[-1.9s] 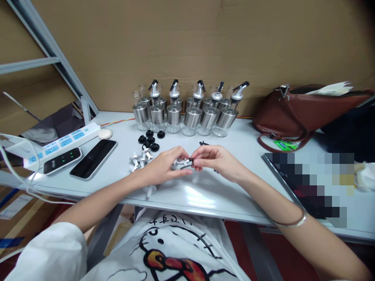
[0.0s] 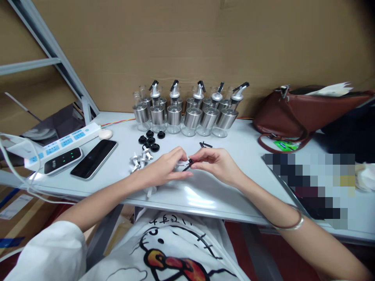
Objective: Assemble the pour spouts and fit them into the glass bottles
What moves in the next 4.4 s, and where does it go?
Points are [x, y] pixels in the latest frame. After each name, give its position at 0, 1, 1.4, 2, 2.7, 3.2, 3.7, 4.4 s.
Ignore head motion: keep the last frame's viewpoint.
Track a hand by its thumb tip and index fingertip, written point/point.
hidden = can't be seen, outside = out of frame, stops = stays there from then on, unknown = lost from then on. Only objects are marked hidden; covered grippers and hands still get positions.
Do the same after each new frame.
left hand: [193, 174]/[185, 165] [193, 174]/[181, 158] [193, 174]/[184, 158] [192, 176]/[185, 164] [192, 183]/[182, 166] [193, 183]/[181, 165] [192, 178]/[181, 166] [188, 170]/[185, 170]

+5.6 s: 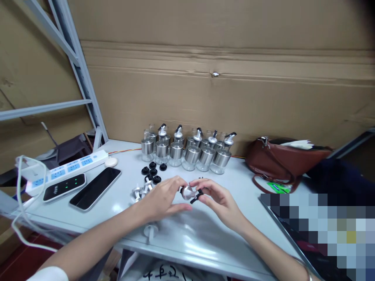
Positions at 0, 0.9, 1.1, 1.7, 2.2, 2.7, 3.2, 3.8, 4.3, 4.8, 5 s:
silver pour spout: [188, 192] [220, 175] [215, 179] [207, 176] [197, 182] [197, 188] [198, 192] [183, 144] [136, 129] [149, 129] [150, 129]
black spout lever: [196, 197] [229, 174] [226, 172] [216, 166] [203, 172] [204, 180] [205, 185] [184, 133] [134, 123] [148, 123] [149, 124]
glass bottle with steel sleeve: [148, 148] [141, 136] [182, 174] [190, 205] [189, 206] [189, 210] [189, 213] [177, 173] [141, 147] [149, 145] [150, 148]
left hand: [190, 204]/[187, 188] [151, 139]/[138, 132] [185, 184]/[180, 165] [190, 230]/[189, 197] [189, 230]/[194, 192] [193, 229]/[203, 188] [194, 236]/[206, 193] [178, 183]/[178, 160] [147, 143]/[136, 136] [152, 151]/[144, 137] [150, 151]/[146, 139]
right hand: [199, 194]/[197, 191] [219, 179]/[225, 165] [216, 187]/[211, 181] [210, 187]/[213, 180] [189, 205]/[194, 183] [189, 198]/[194, 194] [192, 202]/[196, 199] [221, 198]/[231, 177] [215, 182]/[222, 169] [205, 181]/[198, 178] [205, 182]/[198, 182]

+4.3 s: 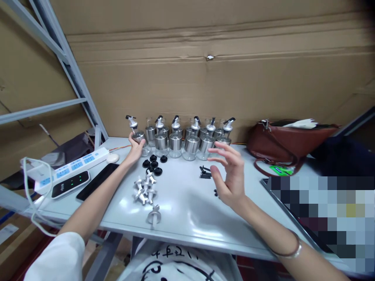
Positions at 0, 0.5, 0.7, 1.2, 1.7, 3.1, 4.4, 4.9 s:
silver pour spout: [133, 123] [145, 122] stops
black spout lever: [129, 118] [144, 117] stops
glass bottle with steel sleeve: [139, 141] [148, 139] stops
silver pour spout: [154, 217] [154, 217] [154, 217] [154, 217] [153, 216] [186, 180] [180, 186] [183, 186]
left hand: [145, 137]/[134, 131] [151, 145]/[142, 131] [149, 144]/[144, 133] [166, 161]/[162, 166] [170, 164]/[164, 168] [180, 183]/[170, 175] [187, 200]/[174, 187] [189, 199]/[171, 188]
right hand: [212, 167]/[217, 152] [203, 167]/[196, 165] [203, 168]/[197, 168] [174, 208]/[173, 204] [157, 220]/[156, 216] [184, 186]/[192, 188] [185, 191]/[182, 192] [204, 177]/[203, 180]

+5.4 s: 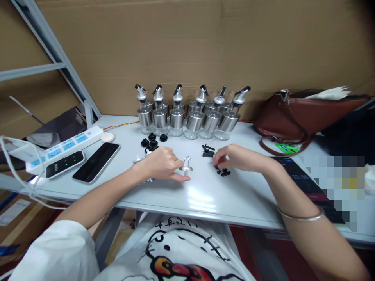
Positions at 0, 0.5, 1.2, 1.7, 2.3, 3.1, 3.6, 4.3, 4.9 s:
left hand: [192, 179]/[173, 168] [192, 180]/[174, 169] [192, 183]/[176, 171] [192, 183]/[176, 172] [191, 180]/[180, 169] [192, 181]/[181, 169] [193, 180]/[178, 168] stops
right hand: [220, 166]/[215, 168] [209, 158]/[206, 160] [195, 163]/[192, 157] [196, 162]/[194, 155] [198, 164]/[186, 157] [199, 165]/[194, 148] [196, 158]/[200, 161] [199, 150]/[201, 154] [198, 150]/[198, 163]

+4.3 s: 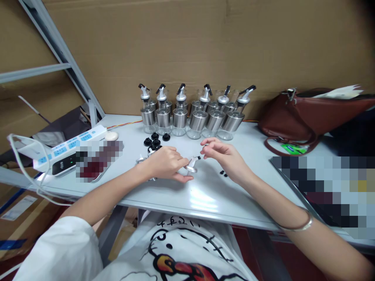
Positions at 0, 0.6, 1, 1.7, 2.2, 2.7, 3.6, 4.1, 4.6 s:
silver pour spout: [192, 165] [191, 165] [191, 164] [204, 148] [202, 150] [204, 145] [197, 150] [197, 157] [195, 159]
black ribbed rubber stopper: hidden hidden hidden hidden hidden hidden [188, 149] [188, 157] [196, 166]
left hand: [195, 178]/[180, 167] [194, 177]/[180, 166] [194, 177]/[181, 165] [155, 136]/[155, 137] [155, 139]/[156, 140] [159, 137]/[159, 137] [178, 150]/[180, 154] [183, 157]/[182, 154] [194, 175]/[191, 162]
right hand: [203, 149]/[204, 154] [201, 149]/[201, 163] [193, 160]/[191, 161] [207, 143]/[202, 144] [205, 145]/[201, 146] [208, 142]/[205, 142] [203, 157]/[205, 151] [202, 161]/[204, 155] [197, 159]/[192, 152]

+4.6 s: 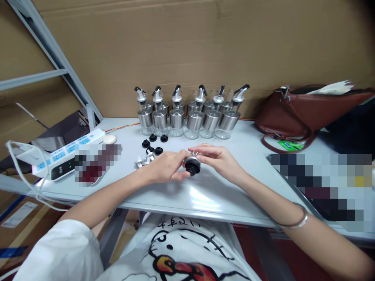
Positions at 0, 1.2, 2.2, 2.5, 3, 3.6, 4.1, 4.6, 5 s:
silver pour spout: [192, 159] [191, 155] [193, 158] [192, 160] [191, 165] [191, 165] [191, 153] [193, 150] [199, 160]
black ribbed rubber stopper: [193, 166] [191, 159] [193, 163] [193, 165] [191, 169] [191, 169] [191, 159] [192, 161] [195, 170]
left hand: [190, 175]/[188, 162] [193, 166]/[184, 159] [194, 166]/[185, 166] [189, 170]/[184, 167] [186, 176]/[186, 169] [185, 173]/[186, 170] [194, 165]/[190, 154] [191, 164]/[197, 154] [191, 170]/[203, 164]
right hand: [194, 159]/[189, 152] [195, 169]/[188, 157] [199, 169]/[195, 164] [198, 171]/[193, 164] [196, 176]/[197, 171] [195, 174]/[196, 170] [196, 161]/[195, 155] [220, 143]/[217, 146] [219, 147]/[216, 149]

